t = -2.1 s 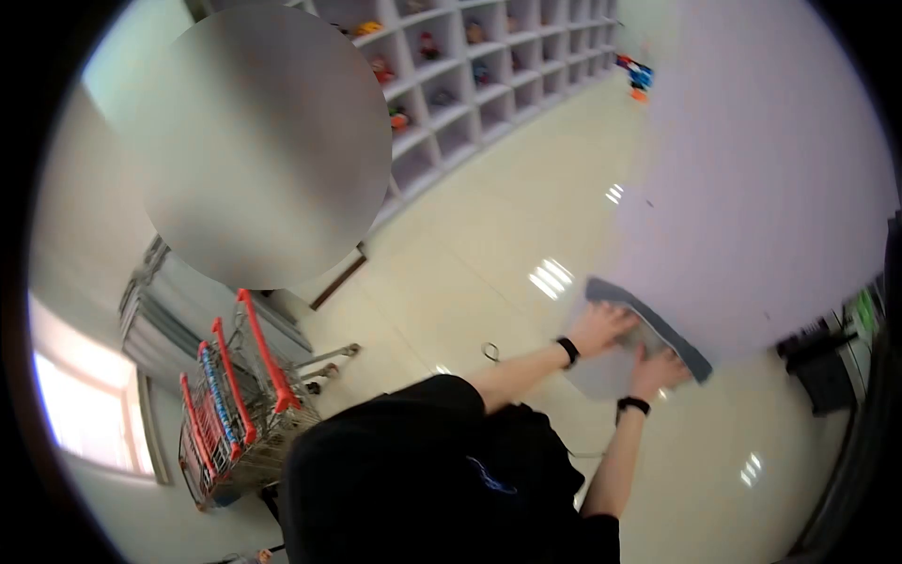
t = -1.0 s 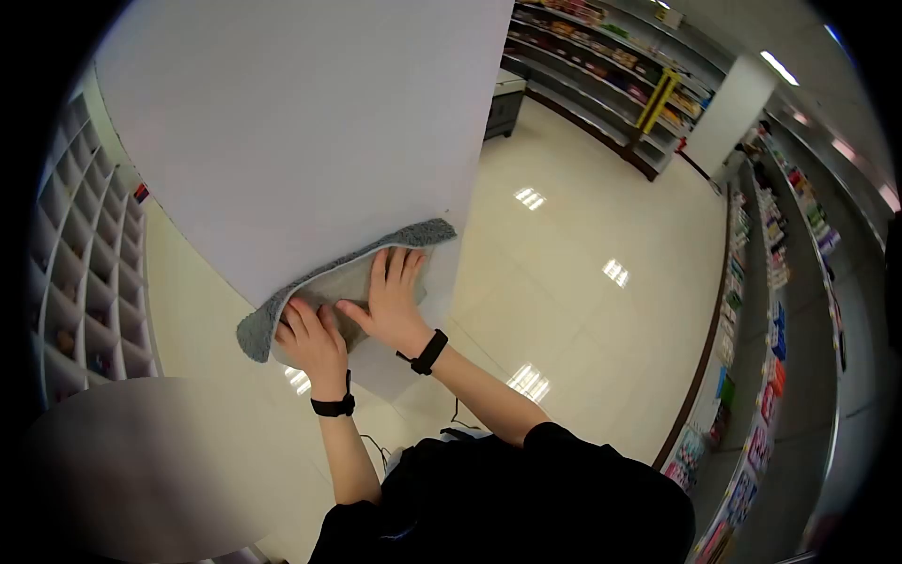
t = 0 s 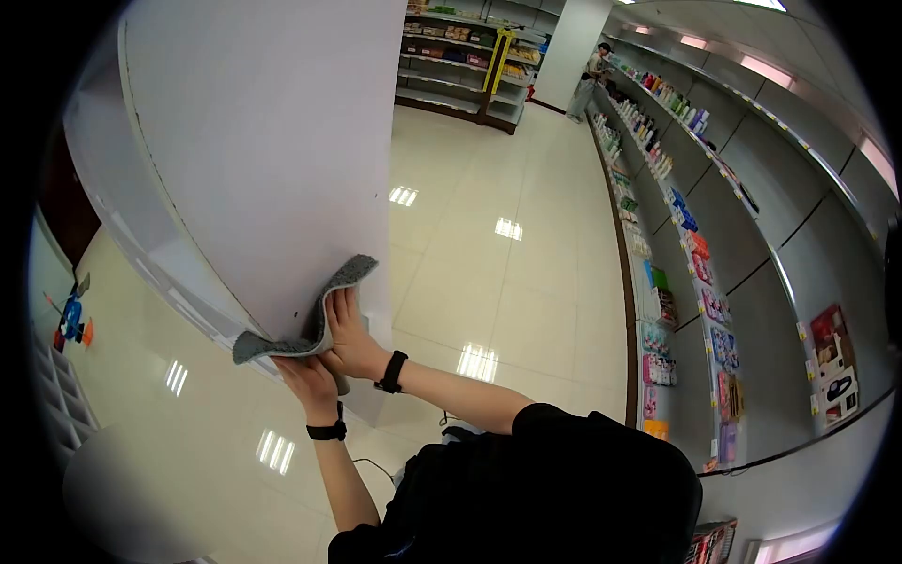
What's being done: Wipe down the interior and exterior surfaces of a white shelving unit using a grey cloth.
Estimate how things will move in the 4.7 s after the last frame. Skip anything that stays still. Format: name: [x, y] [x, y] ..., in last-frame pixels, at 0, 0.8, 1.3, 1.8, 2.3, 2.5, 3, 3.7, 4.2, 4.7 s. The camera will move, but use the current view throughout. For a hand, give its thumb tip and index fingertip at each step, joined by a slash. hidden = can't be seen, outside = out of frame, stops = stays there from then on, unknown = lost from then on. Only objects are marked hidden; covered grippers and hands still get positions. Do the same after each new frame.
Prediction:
grey cloth: [313, 330] [299, 308] [320, 360] [317, 396] [310, 398] [310, 399] [326, 388] [340, 389] [341, 364] [344, 347]
left hand: [304, 348]/[260, 340] [292, 345]/[235, 348] [320, 384]/[289, 386] [313, 416]/[289, 415] [300, 418]/[289, 412] [295, 416]/[284, 405] [312, 389]/[313, 391] [322, 391]/[322, 403] [326, 357]/[324, 342] [325, 380]/[336, 345]
right hand: [314, 346]/[327, 287] [299, 345]/[318, 252] [319, 383]/[331, 322] [328, 414]/[325, 366] [328, 419]/[322, 378] [329, 409]/[325, 377] [338, 389]/[338, 384] [369, 388]/[372, 381] [360, 391]/[359, 397] [342, 373]/[345, 347]

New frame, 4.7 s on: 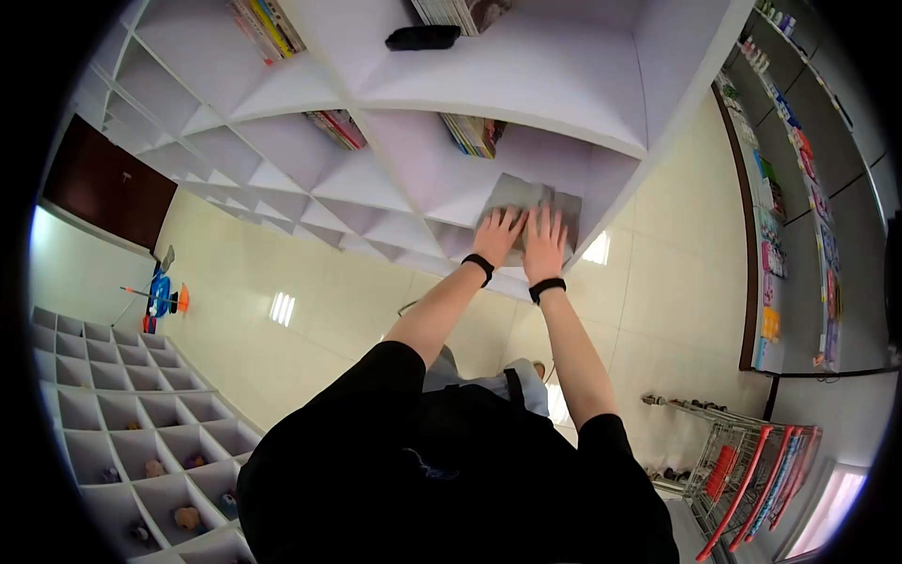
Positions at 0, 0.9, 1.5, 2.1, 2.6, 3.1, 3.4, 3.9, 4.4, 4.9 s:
grey cloth: [530, 211] [470, 193] [530, 212] [511, 210] [464, 196] [536, 219] [538, 220] [539, 221] [494, 214] [485, 211]
left hand: [506, 252]/[519, 211] [452, 213]/[455, 189] [523, 234]/[530, 210] [497, 230]/[507, 206] [449, 221]/[453, 195] [531, 245]/[541, 220] [532, 253]/[546, 227] [531, 244]/[541, 230] [480, 233]/[488, 220] [467, 225]/[477, 205]
right hand: [531, 239]/[536, 210] [459, 212]/[463, 190] [531, 233]/[538, 211] [511, 229]/[519, 205] [457, 217]/[461, 192] [539, 244]/[550, 221] [543, 249]/[555, 224] [544, 242]/[551, 229] [497, 229]/[503, 217] [477, 224]/[497, 214]

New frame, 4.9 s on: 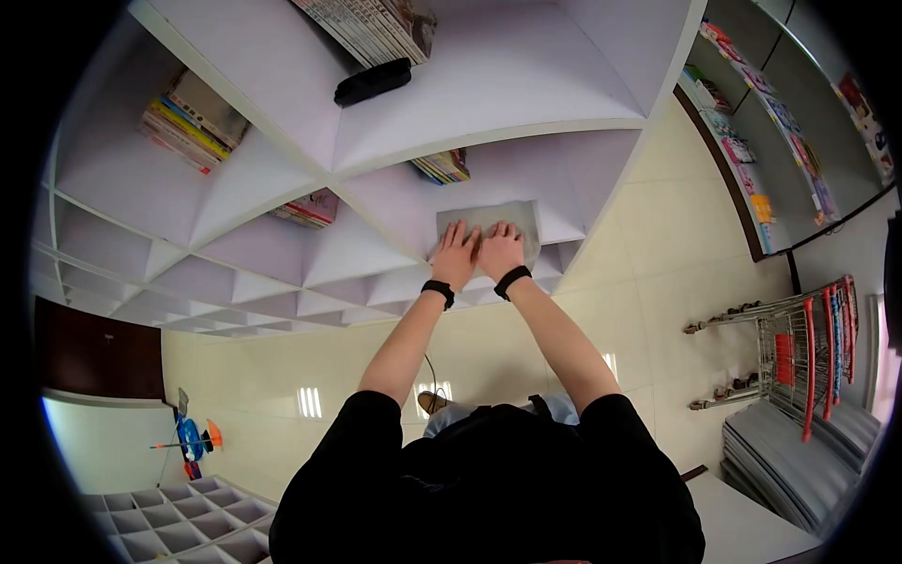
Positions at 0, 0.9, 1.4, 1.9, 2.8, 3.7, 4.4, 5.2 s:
grey cloth: [486, 230] [526, 218] [540, 232] [542, 239] [380, 350] [366, 252] [341, 256] [332, 260]
left hand: [475, 250]/[476, 227] [537, 231]/[532, 209] [533, 245]/[529, 231] [526, 251]/[525, 245] [370, 362]/[368, 355] [369, 286]/[353, 247] [339, 273]/[335, 249] [332, 272]/[327, 250]
right hand: [484, 246]/[498, 228] [539, 244]/[545, 223] [546, 239]/[549, 229] [551, 232]/[547, 218] [392, 336]/[388, 327] [385, 283]/[368, 244] [344, 271]/[340, 248] [339, 271]/[331, 252]

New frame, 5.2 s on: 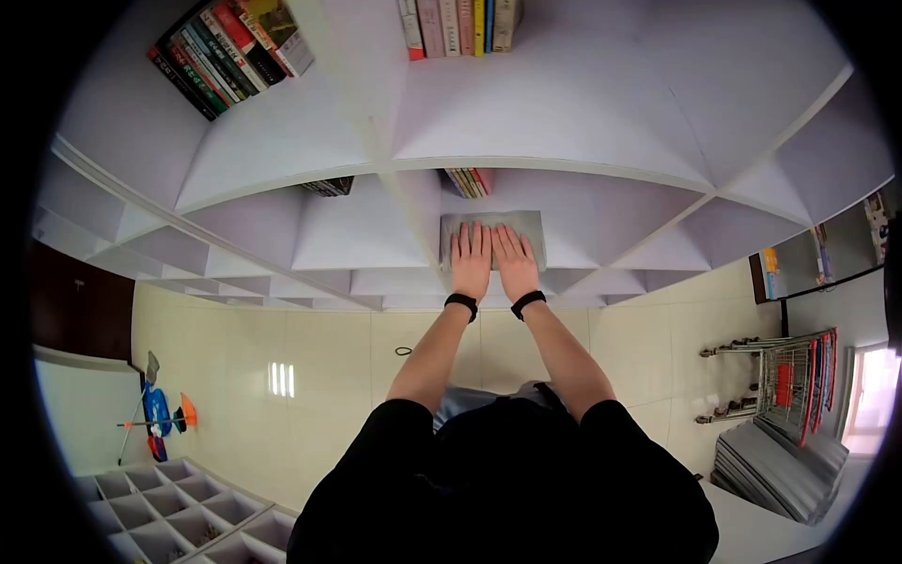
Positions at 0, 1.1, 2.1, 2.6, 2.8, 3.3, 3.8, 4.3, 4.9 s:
grey cloth: [492, 240] [549, 239] [547, 259] [547, 234] [540, 242] [486, 240] [504, 242] [560, 242] [516, 246]
left hand: [483, 254]/[485, 227] [543, 258]/[543, 232] [548, 204]/[545, 190] [539, 254]/[542, 227] [534, 265]/[534, 238] [482, 261]/[474, 230] [505, 275]/[501, 235] [558, 266]/[564, 237] [513, 270]/[514, 237]
right hand: [500, 255]/[496, 230] [546, 254]/[552, 227] [548, 204]/[552, 184] [545, 252]/[549, 224] [538, 262]/[541, 234] [482, 256]/[479, 227] [502, 257]/[508, 229] [558, 261]/[571, 235] [518, 268]/[523, 235]

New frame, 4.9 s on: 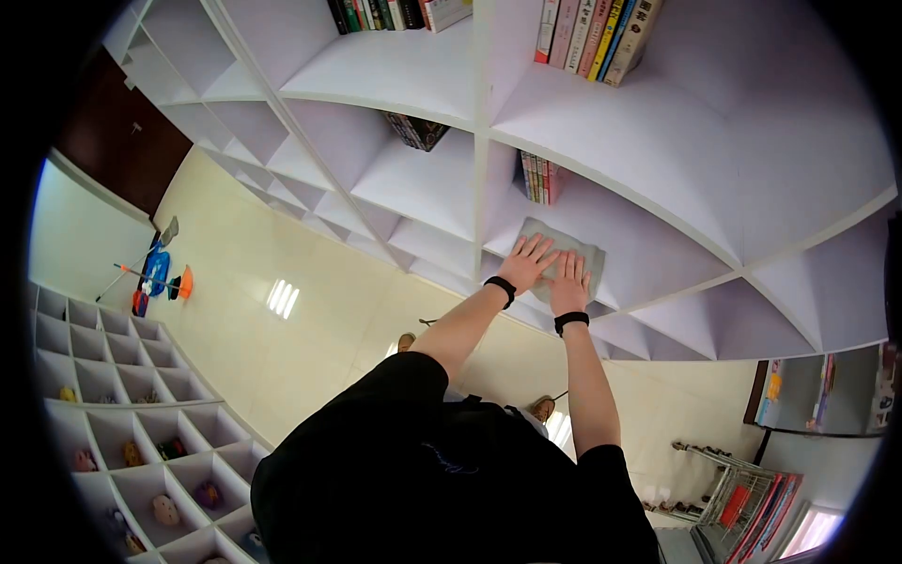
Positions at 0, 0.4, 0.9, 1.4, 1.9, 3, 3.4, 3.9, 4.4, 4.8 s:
grey cloth: [555, 259] [538, 251] [536, 260] [515, 278] [401, 262] [417, 190] [418, 193] [412, 191] [397, 185] [399, 184]
left hand: [543, 279]/[556, 251] [526, 269]/[534, 243] [514, 245]/[515, 236] [491, 274]/[493, 264] [384, 259]/[381, 244] [402, 219]/[405, 186] [397, 225]/[403, 193] [394, 223]/[400, 188] [385, 211]/[387, 184] [384, 212]/[392, 181]
right hand: [549, 280]/[565, 252] [540, 269]/[549, 249] [560, 259]/[564, 252] [539, 272]/[538, 268] [424, 256]/[426, 251] [422, 226]/[432, 187] [418, 233]/[428, 193] [396, 227]/[411, 186] [380, 211]/[393, 180] [389, 213]/[399, 183]

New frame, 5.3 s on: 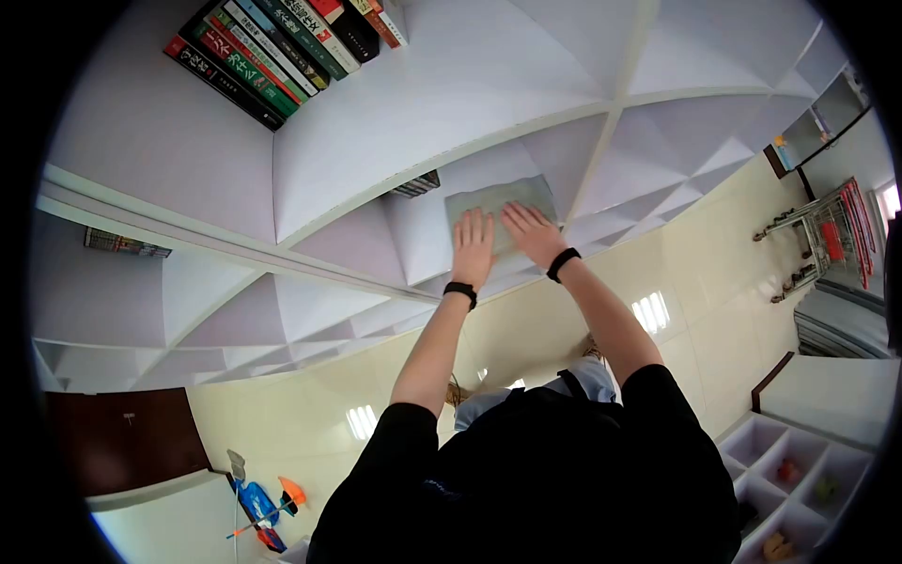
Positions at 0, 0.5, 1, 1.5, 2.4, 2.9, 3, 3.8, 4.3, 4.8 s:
grey cloth: [502, 213] [508, 211] [439, 234] [503, 216] [507, 208] [453, 242] [448, 238] [478, 218] [515, 216] [457, 241]
left hand: [496, 252]/[488, 216] [500, 233]/[500, 205] [433, 262]/[424, 236] [497, 234]/[491, 207] [525, 240]/[502, 204] [458, 254]/[441, 232] [450, 251]/[434, 229] [481, 230]/[466, 204] [524, 230]/[510, 199] [447, 264]/[447, 233]
right hand: [517, 238]/[506, 213] [522, 223]/[514, 200] [446, 257]/[434, 233] [516, 229]/[508, 203] [521, 229]/[510, 199] [463, 254]/[449, 227] [455, 252]/[441, 224] unknown

